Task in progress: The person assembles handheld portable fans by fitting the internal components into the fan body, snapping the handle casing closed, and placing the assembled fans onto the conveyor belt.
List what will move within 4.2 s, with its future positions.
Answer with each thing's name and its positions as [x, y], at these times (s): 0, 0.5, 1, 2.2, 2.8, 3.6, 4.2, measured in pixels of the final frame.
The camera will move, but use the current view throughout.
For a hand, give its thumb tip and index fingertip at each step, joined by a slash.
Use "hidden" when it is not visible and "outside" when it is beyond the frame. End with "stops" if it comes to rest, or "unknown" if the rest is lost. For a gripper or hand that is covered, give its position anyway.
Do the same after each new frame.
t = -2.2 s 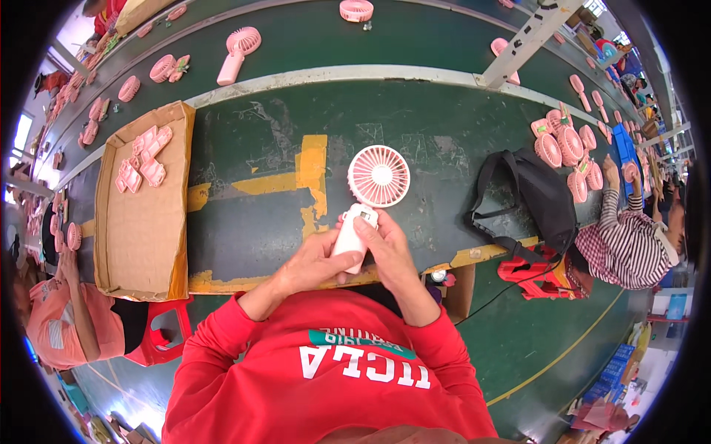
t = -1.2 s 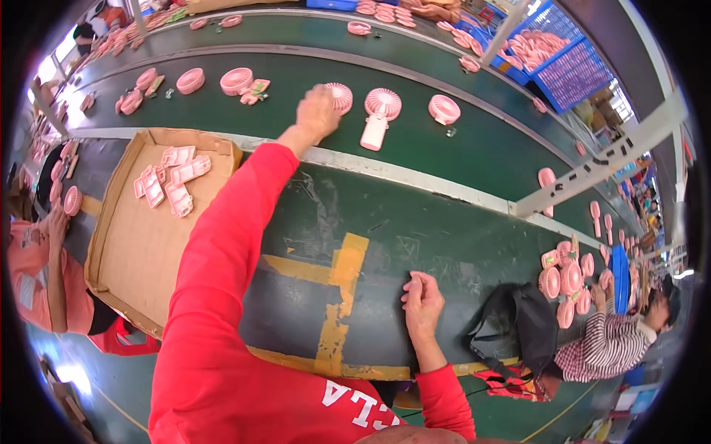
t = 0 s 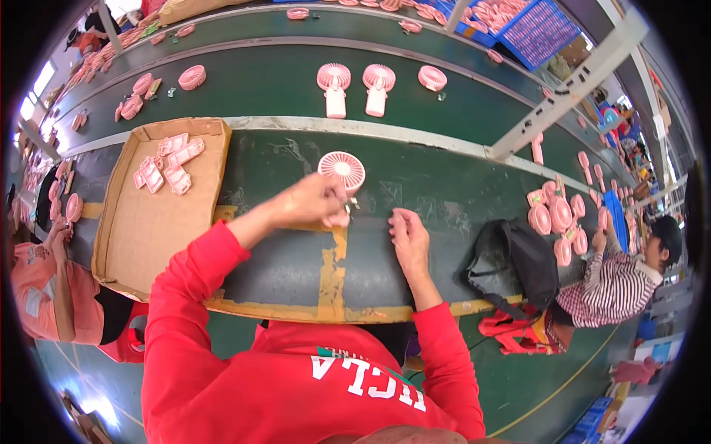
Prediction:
round pink fan head: [341, 172] [384, 233] [355, 240] [364, 237] [371, 239] stops
pink fan handle with battery: [337, 213] [345, 258] [358, 264] [370, 291] [362, 294] [369, 291] [370, 293]
left hand: [340, 206]/[340, 207] [364, 208]/[351, 187] [346, 231]/[345, 213] [340, 242]/[354, 226] [351, 244]/[355, 236] [357, 269]/[357, 266] [353, 274]/[353, 268]
right hand: [396, 218]/[394, 215] [350, 258]/[356, 242] [366, 273]/[372, 253] [364, 270]/[351, 273] [354, 279]/[345, 274] [364, 269]/[351, 271] [365, 269]/[353, 272]

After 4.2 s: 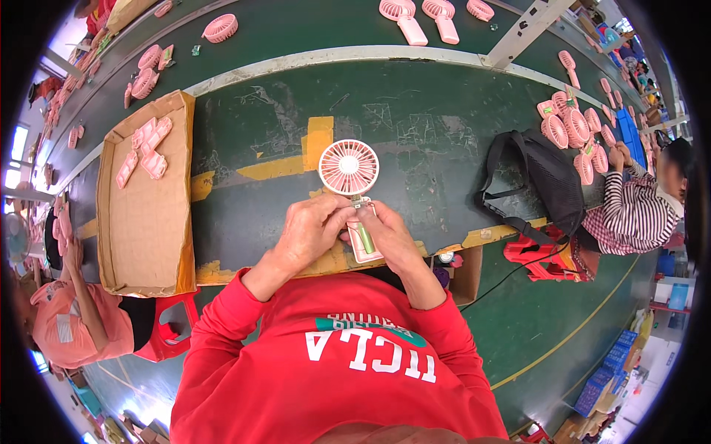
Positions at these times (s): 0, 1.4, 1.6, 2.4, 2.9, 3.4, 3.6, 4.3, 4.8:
round pink fan head: [348, 168] [345, 167] [343, 168] [347, 166] [344, 167] [348, 165] [351, 163] [366, 160] [362, 160]
left hand: [347, 213]/[347, 206] [340, 227]/[355, 207] [343, 230]/[357, 212] [349, 221]/[361, 202] [349, 222]/[358, 204] [334, 227]/[344, 217] [343, 227]/[348, 219] [221, 167]/[220, 162] [154, 157]/[152, 160]
right hand: [363, 205]/[351, 210] [361, 214]/[350, 205] [355, 225]/[348, 206] [371, 206]/[354, 209] [363, 214]/[353, 208] [365, 200]/[352, 205] [365, 200]/[352, 203] [374, 195]/[361, 198] [371, 194]/[359, 197]

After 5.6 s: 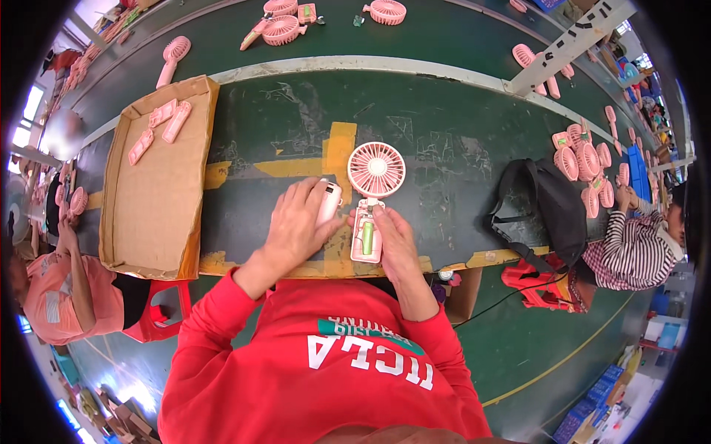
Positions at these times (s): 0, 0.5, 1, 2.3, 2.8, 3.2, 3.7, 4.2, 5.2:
round pink fan head: [377, 170] [374, 168] [372, 169] [372, 171] [374, 172] [370, 171] [380, 172] [404, 184] [396, 174]
pink handle cover: [327, 204] [329, 215] [359, 229] [354, 230] [354, 230] [355, 229] [360, 230] [365, 241] [368, 232]
left hand: [335, 217]/[325, 183] [324, 236]/[308, 212] [362, 251]/[341, 208] [352, 255]/[340, 212] [353, 256]/[339, 211] [354, 259]/[340, 214] [360, 254]/[344, 216] [366, 255]/[361, 237] [369, 250]/[362, 241]
right hand: [378, 206]/[364, 206] [375, 212]/[362, 204] [370, 235]/[361, 202] [359, 240]/[361, 203] [360, 237]/[359, 205] [356, 227]/[364, 201] [368, 226]/[365, 206] [375, 228]/[371, 207] [367, 220]/[368, 206]

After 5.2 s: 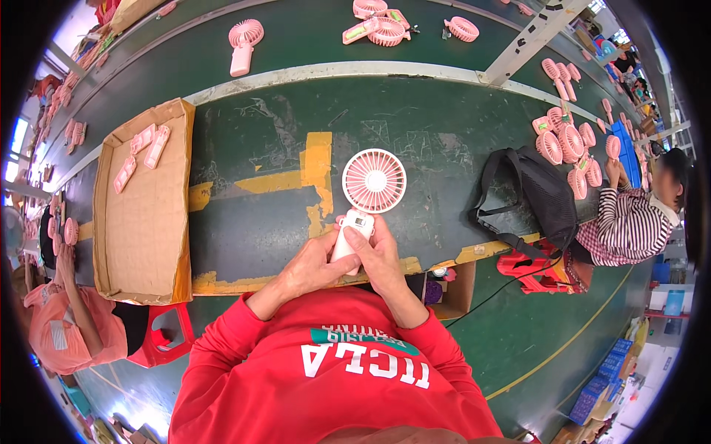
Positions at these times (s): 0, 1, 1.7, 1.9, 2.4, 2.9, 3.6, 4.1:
round pink fan head: [374, 181] [325, 6] [416, 14] stops
pink fan handle with battery: [353, 240] [308, 43] [347, 40] stops
pink handle cover: [352, 240] [308, 43] [347, 40] stops
round pink fan head: [386, 31] [386, 31] [386, 31] [386, 31] [442, 24] [419, 43] [355, 191] [343, 219]
pink fan handle with battery: [360, 30] [360, 30] [360, 30] [360, 30] [419, 28] [430, 105] [363, 265] [393, 283]
left hand: [355, 258]/[349, 249] [325, 50]/[311, 27] [338, 70]/[320, 51] [337, 71]/[322, 55] [337, 75]/[331, 61] [334, 70]/[328, 60] [345, 167]/[337, 143] [328, 219]/[320, 185]
right hand: [350, 228]/[350, 215] [380, 149]/[401, 128] [383, 106]/[401, 91] [404, 73]/[418, 70] [420, 39]/[419, 44] [407, 115]/[398, 111] [334, 223]/[325, 232] [362, 241]/[355, 244]

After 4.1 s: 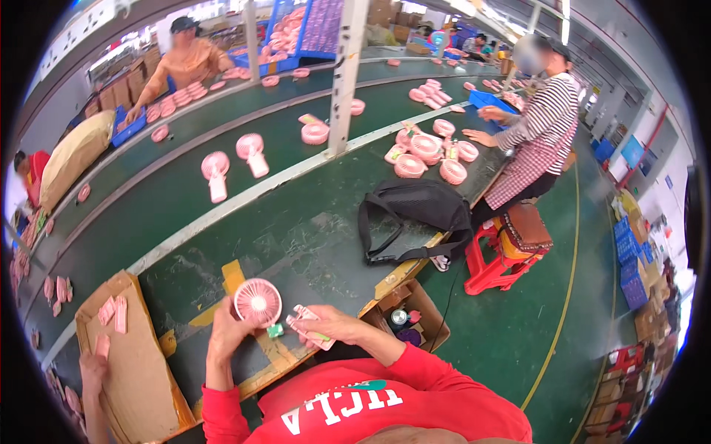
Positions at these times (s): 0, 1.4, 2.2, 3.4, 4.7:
round pink fan head: [258, 303] [199, 279] [230, 275] [241, 272] [240, 270]
pink fan handle with battery: [311, 329] [250, 315] [258, 307] [269, 305] [267, 305]
left hand: [264, 317]/[249, 296] [265, 295]/[249, 283] [276, 314]/[274, 314] [275, 317]/[274, 316] [276, 327]/[280, 308]
right hand: [295, 320]/[295, 327] [286, 310]/[285, 317] [291, 296]/[283, 312] [291, 299]/[282, 311] [291, 306]/[282, 312]

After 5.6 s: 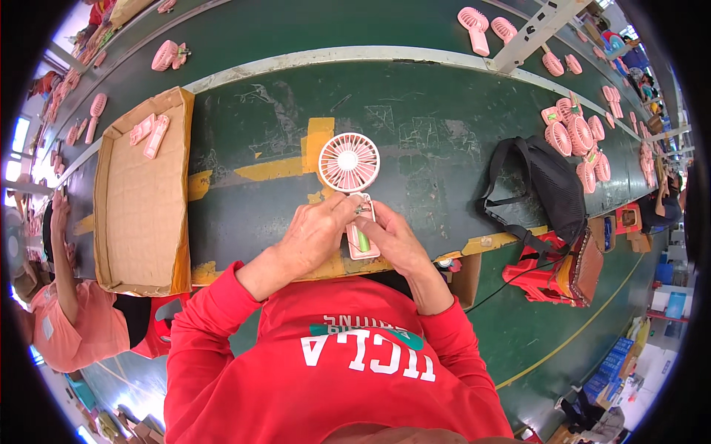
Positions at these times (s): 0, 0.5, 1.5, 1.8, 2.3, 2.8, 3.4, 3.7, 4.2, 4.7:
pink fan handle with battery: [362, 230] [356, 227] [363, 225] [364, 227] [362, 224] [374, 226] [357, 223] [355, 225] [351, 226] [348, 227]
pink handle cover: [156, 137] [156, 137] [156, 137] [156, 137] [156, 137] [154, 134] [240, 165] [292, 199] [317, 214] [347, 223]
left hand: [345, 220]/[358, 203] [346, 209]/[351, 191] [337, 208]/[339, 195] [336, 219]/[341, 210] [348, 231]/[349, 220] [174, 141]/[167, 130] [232, 176]/[231, 156] [292, 217]/[277, 187] [321, 237]/[297, 213] [348, 243]/[320, 203]
right hand: [359, 217]/[350, 206] [358, 202]/[347, 207] [362, 198]/[351, 204] [362, 199]/[352, 207] [361, 198]/[352, 204] [372, 200]/[362, 203] [360, 196]/[347, 197] [357, 200]/[345, 200] [359, 214]/[345, 199] [354, 227]/[341, 199]

